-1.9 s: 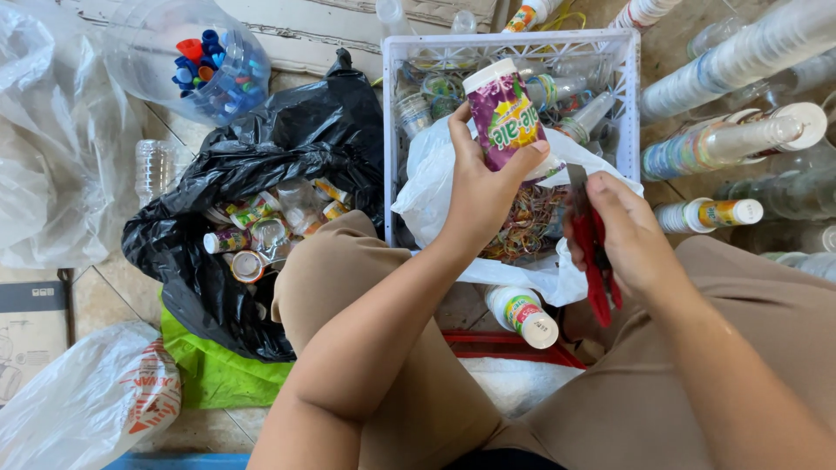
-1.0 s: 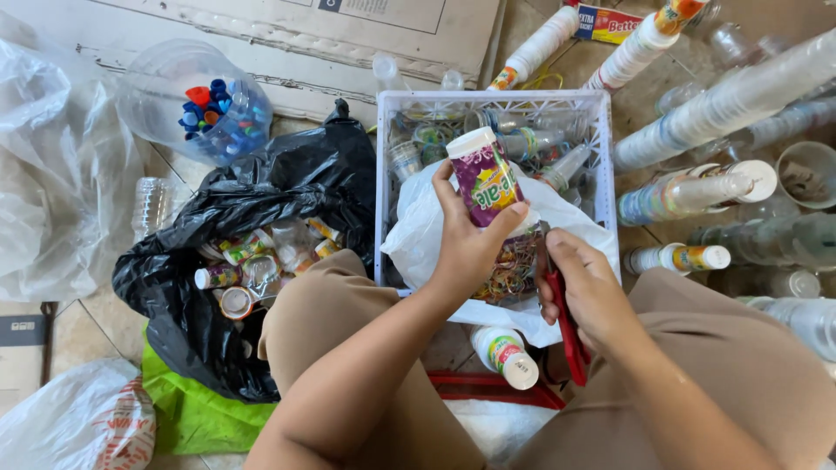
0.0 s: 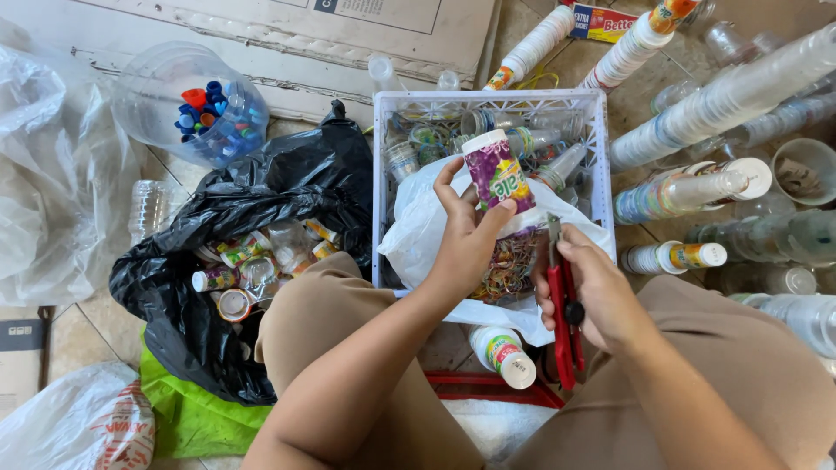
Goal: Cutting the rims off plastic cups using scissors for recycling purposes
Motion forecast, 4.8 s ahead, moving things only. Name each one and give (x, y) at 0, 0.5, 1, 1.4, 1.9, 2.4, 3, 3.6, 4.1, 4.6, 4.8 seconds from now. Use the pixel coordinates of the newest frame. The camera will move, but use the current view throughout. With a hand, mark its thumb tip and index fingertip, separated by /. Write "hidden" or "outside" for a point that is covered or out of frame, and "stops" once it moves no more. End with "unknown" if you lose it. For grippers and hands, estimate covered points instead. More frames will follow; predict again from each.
purple printed plastic cup: (502, 183) (487, 182) (495, 191) (487, 186) (491, 191) (491, 194) (492, 205) (498, 196) (462, 169) (463, 170) (477, 174)
red utility knife: (563, 303) (555, 307) (565, 302) (566, 304) (568, 306) (569, 306) (570, 304) (573, 298) (550, 265) (547, 254) (565, 270)
left hand: (505, 205)/(464, 161) (493, 201)/(468, 160) (505, 216)/(459, 165) (507, 210)/(456, 160) (506, 207)/(461, 167) (480, 193)/(466, 175) (487, 196)/(465, 173) (504, 206)/(464, 171) (467, 171)/(424, 147) (466, 165)/(431, 143) (475, 179)/(438, 139)
right hand: (562, 241)/(542, 249) (558, 253)/(536, 244) (562, 247)/(537, 251) (561, 249)/(540, 255) (561, 253)/(540, 256) (562, 253)/(542, 263) (564, 251)/(548, 264) (556, 244)/(564, 303) (529, 262)/(561, 307) (527, 262)/(549, 254) (561, 225)/(552, 223)

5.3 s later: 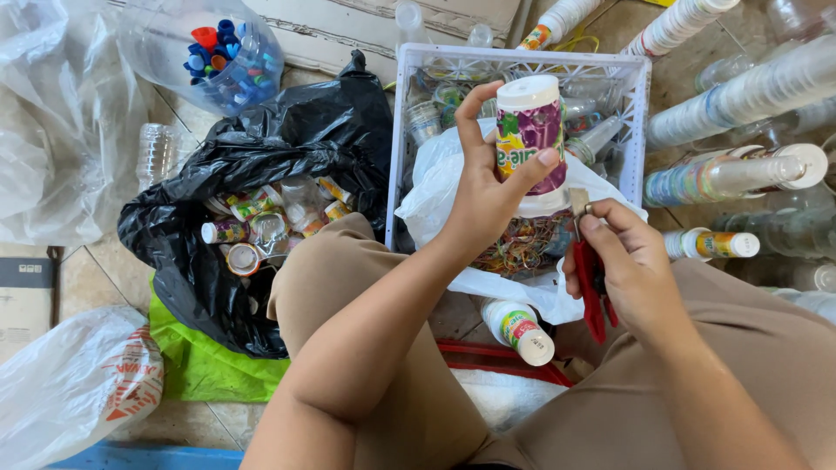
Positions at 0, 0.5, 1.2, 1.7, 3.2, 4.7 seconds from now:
purple printed plastic cup: (532, 144) (533, 143) (532, 147) (533, 157) (527, 150) (549, 202)
red utility knife: (589, 266) (593, 264) (590, 270) (590, 272) (587, 272) (630, 217)
left hand: (547, 161)/(495, 88) (546, 163)/(494, 85) (537, 163)/(492, 91) (537, 161)/(491, 103) (542, 146)/(483, 105) (528, 180)/(553, 186)
right hand: (591, 221)/(580, 229) (597, 216)/(582, 222) (589, 218)/(575, 224) (590, 216)/(573, 226) (583, 212)/(567, 222) (584, 213)/(609, 189)

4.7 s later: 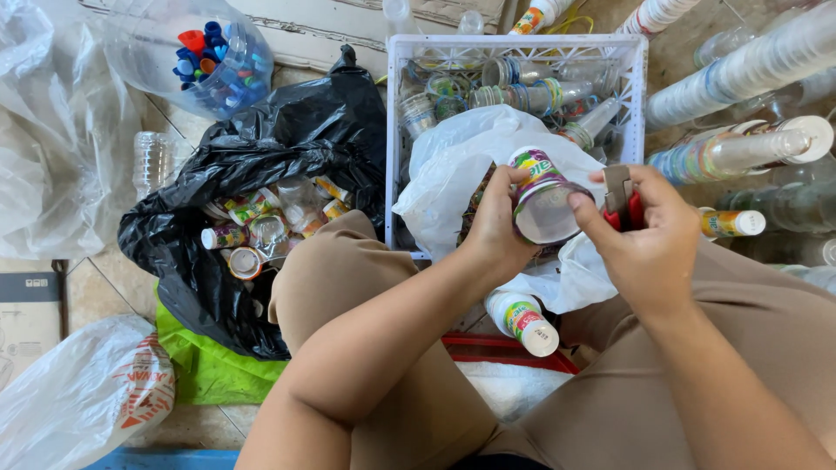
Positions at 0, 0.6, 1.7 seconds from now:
purple printed plastic cup: (542, 195) (522, 157) (526, 166)
left hand: (519, 173)/(546, 178) (508, 146)/(525, 145) (524, 139)/(515, 145)
right hand: (576, 206)/(601, 181) (619, 194)/(613, 190) (606, 192)/(613, 185)

